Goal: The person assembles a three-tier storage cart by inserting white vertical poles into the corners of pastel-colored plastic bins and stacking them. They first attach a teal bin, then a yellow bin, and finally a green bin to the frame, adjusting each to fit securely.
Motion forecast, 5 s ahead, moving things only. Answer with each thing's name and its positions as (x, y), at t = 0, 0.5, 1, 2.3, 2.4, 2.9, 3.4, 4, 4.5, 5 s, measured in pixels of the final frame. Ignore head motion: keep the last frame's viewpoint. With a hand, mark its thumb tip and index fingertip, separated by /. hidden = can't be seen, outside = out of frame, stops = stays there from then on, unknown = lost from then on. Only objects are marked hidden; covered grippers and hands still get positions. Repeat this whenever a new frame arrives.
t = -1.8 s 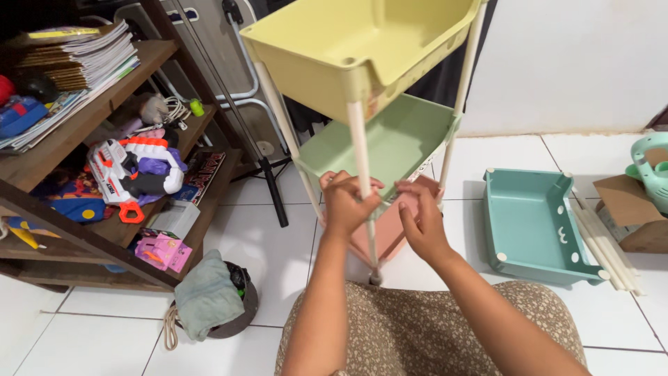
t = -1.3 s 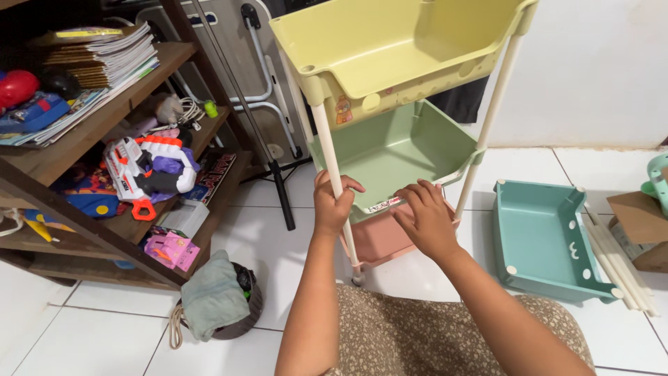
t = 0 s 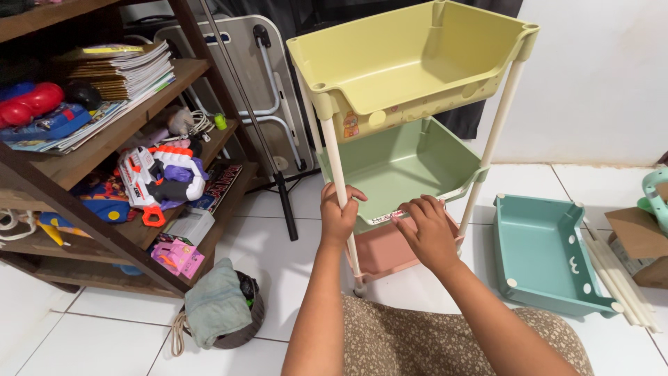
three-tier pastel storage cart: (399, 163) (400, 162) (396, 167) (366, 181) (375, 184) (394, 175) (405, 182) (379, 206) (378, 219) (375, 226)
left hand: (351, 203)/(361, 201) (352, 203)/(361, 201) (353, 208)/(359, 209) (398, 228)/(391, 227) (408, 225)/(401, 225) (384, 210)/(361, 196) (355, 200)/(351, 182) (367, 226)/(373, 212) (390, 241)/(400, 230) (396, 250)/(407, 241)
right hand: (396, 222)/(403, 207) (395, 221)/(404, 207) (395, 227)/(403, 213) (407, 228)/(403, 209) (416, 219)/(413, 195) (458, 173)/(469, 146) (484, 191)/(514, 159) (454, 238)/(460, 238) (447, 260)/(464, 264) (440, 273)/(440, 271)

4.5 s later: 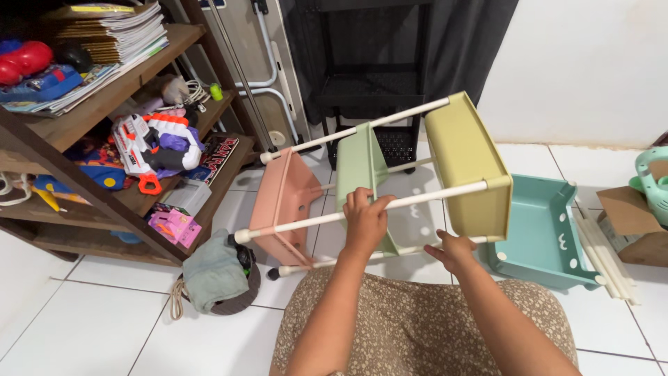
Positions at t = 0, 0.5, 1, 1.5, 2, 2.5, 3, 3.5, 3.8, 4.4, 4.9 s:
three-tier pastel storage cart: (374, 190) (371, 198) (374, 197) (375, 192) (370, 195) (366, 199) (374, 207) (374, 207) (373, 204) (377, 195) (379, 193)
teal plastic bin: (534, 230) (534, 230) (534, 230) (539, 224) (540, 172) (414, 117) (336, 153) (327, 150) stops
bundle of white poles: (605, 254) (605, 254) (605, 254) (605, 254) (605, 254) (605, 254) (605, 254) (605, 254) (605, 254) (593, 254) (582, 251)
left hand: (384, 211)/(394, 200) (391, 220)/(402, 212) (388, 232)/(401, 223) (433, 232)/(439, 220) (429, 231)/(436, 219) (410, 217)/(415, 206) (349, 197)/(344, 173) (427, 206)/(433, 196) (461, 221)/(461, 212) stops
right hand: (440, 232)/(457, 236) (433, 244)/(434, 243) (475, 249)/(481, 252) (489, 259)/(495, 255) (517, 231)/(517, 218) (450, 185)/(440, 172) (379, 188)/(364, 178) (478, 210)/(489, 190) (541, 263)/(551, 250) (587, 297)/(602, 288) (573, 285)/(611, 272)

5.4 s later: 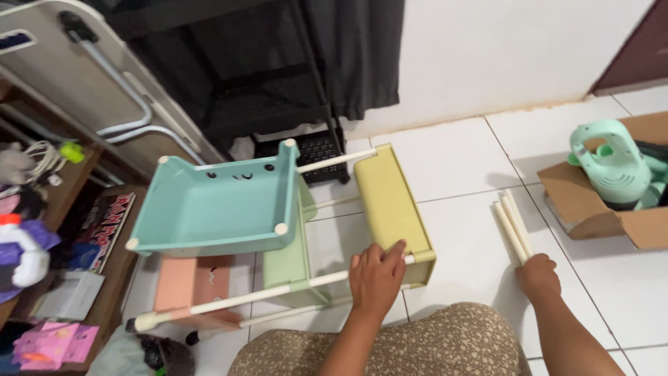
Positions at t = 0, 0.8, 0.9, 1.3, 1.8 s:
three-tier pastel storage cart: (292, 256) (292, 269) stops
bundle of white poles: (516, 232) (232, 194) (221, 204) (215, 229) (206, 239)
left hand: (402, 258)/(403, 244) (283, 273)/(283, 269) stops
right hand: (516, 266)/(543, 260) (308, 202)/(310, 179) (296, 203)/(298, 180) (289, 212)/(292, 196) (263, 221)/(293, 194)

